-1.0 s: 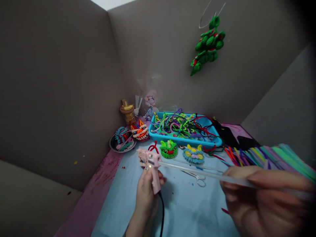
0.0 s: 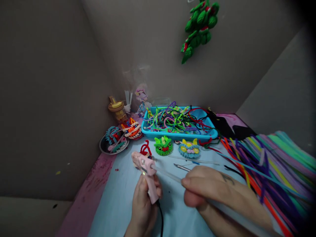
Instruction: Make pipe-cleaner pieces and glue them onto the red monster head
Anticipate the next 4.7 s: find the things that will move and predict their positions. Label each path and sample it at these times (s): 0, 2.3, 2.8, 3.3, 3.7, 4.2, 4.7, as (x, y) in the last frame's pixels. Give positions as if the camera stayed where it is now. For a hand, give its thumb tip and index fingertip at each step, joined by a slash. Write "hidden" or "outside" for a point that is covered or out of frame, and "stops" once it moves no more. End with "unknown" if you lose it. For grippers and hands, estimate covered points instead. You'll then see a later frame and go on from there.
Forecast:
pink hot glue gun: (148, 172) (138, 172) (141, 171) (145, 168) (143, 168) (139, 167) (147, 170)
long translucent glue stick: (207, 199) hidden hidden (207, 184) (205, 164) (186, 158) (187, 163)
left hand: (148, 176)/(155, 181) (137, 172)/(141, 173) (139, 171)/(144, 171) (144, 177)/(153, 177) (145, 180)/(155, 179) (141, 179)/(150, 176) (152, 185)/(159, 184)

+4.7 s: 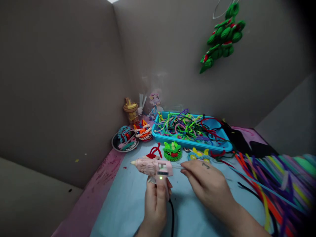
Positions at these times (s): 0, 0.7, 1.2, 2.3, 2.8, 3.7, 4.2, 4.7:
pink hot glue gun: (157, 170) (164, 169) (176, 170) (176, 176) (181, 179) (181, 177) (181, 176) (183, 179)
long translucent glue stick: (200, 170) (189, 168) (207, 177) (201, 186) (204, 190) (205, 188) (209, 192) (222, 194)
small orange pipe-cleaner piece: hidden hidden (148, 164) (149, 163) (143, 159) (159, 163) stops
left hand: (163, 185)/(167, 186) (168, 181)/(170, 178) (175, 184)/(175, 178) (149, 163)/(150, 163) (145, 159)/(145, 160) (161, 159)/(162, 164) stops
right hand: (185, 169)/(180, 168) (190, 169)/(188, 164) (178, 179)/(170, 175) (177, 176)/(174, 176) (185, 182)/(180, 181) (184, 180)/(180, 177) (183, 179)/(180, 178) (184, 183)/(181, 180)

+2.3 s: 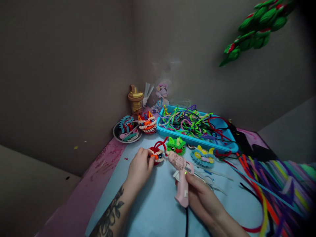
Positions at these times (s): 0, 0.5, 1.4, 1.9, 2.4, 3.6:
pink hot glue gun: (183, 172) (189, 176) (190, 174) (190, 173) (191, 176) (193, 176)
long translucent glue stick: (210, 184) (214, 189) (216, 188) (220, 191) (235, 195) (227, 193)
small orange pipe-cleaner piece: (154, 157) (149, 152) (167, 157) stops
left hand: (152, 157)/(153, 157) (149, 152)/(149, 153) (168, 154)/(168, 159) (165, 154)/(166, 157) stops
right hand: (185, 173)/(180, 172) (194, 179)/(187, 177) (193, 177)/(187, 174) (192, 176)/(187, 174) (192, 180)/(187, 176) (195, 177)/(191, 181)

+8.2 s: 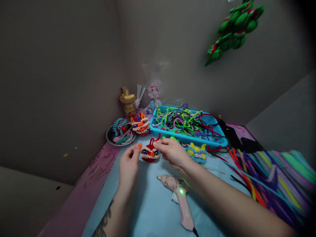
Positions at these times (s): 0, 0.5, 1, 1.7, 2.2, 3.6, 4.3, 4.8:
small orange pipe-cleaner piece: (140, 145) (143, 151) (150, 153) (149, 153) hidden (150, 155) stops
left hand: (139, 146)/(140, 146) (138, 154)/(140, 151) (148, 155)/(150, 151) (149, 160)/(149, 148) (125, 156)/(112, 152) (132, 199)/(139, 189) (143, 197)/(150, 191) (152, 178)/(152, 183)
right hand: (152, 144)/(157, 147) (173, 155)/(171, 159) (180, 177)/(174, 181) (167, 171)/(158, 160) (163, 170)/(149, 153) (154, 200)/(145, 188) (168, 196)/(161, 190) (174, 181)/(181, 190)

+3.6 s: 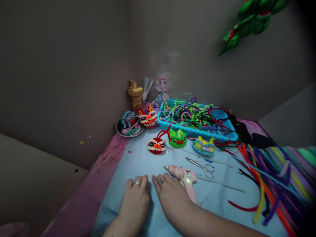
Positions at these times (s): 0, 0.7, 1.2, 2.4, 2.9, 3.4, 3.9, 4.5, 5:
pink hot glue gun: (186, 178) (186, 178) (186, 178) (186, 178) (186, 178) (186, 178) (186, 178) (185, 176) (184, 165)
long translucent glue stick: (221, 184) (221, 184) (221, 184) (221, 184) (221, 184) (221, 184) (221, 184) (225, 181) (223, 170)
left hand: (141, 182)/(147, 175) (154, 179)/(159, 176) (161, 164)/(161, 168) (126, 146)/(129, 140) (150, 151)/(149, 152) (144, 155)/(156, 145) (145, 153)/(153, 142) (146, 151)/(146, 146) (198, 199)/(197, 190)
right hand: (162, 185)/(152, 174) (177, 180)/(170, 175) (183, 167)/(190, 176) (201, 171)/(197, 171) (191, 189)/(196, 198) (189, 191)/(195, 198) (189, 191)/(194, 197) (193, 211)/(182, 198) (194, 200)/(181, 191)

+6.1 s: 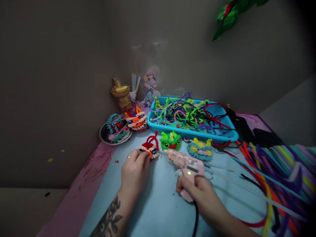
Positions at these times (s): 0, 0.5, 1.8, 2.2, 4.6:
pink hot glue gun: (188, 167) (187, 168) (188, 168) (181, 172) (172, 164)
long translucent glue stick: (249, 192) (251, 192) (254, 194) (252, 196) (232, 174)
left hand: (149, 156)/(149, 156) (147, 155)/(147, 156) (153, 160)/(153, 156) (146, 160)/(148, 159) (148, 164)/(135, 144)
right hand: (178, 175)/(178, 189) (177, 178)/(179, 193) (178, 178)/(183, 187) (173, 183)/(173, 184) (167, 173)/(163, 168)

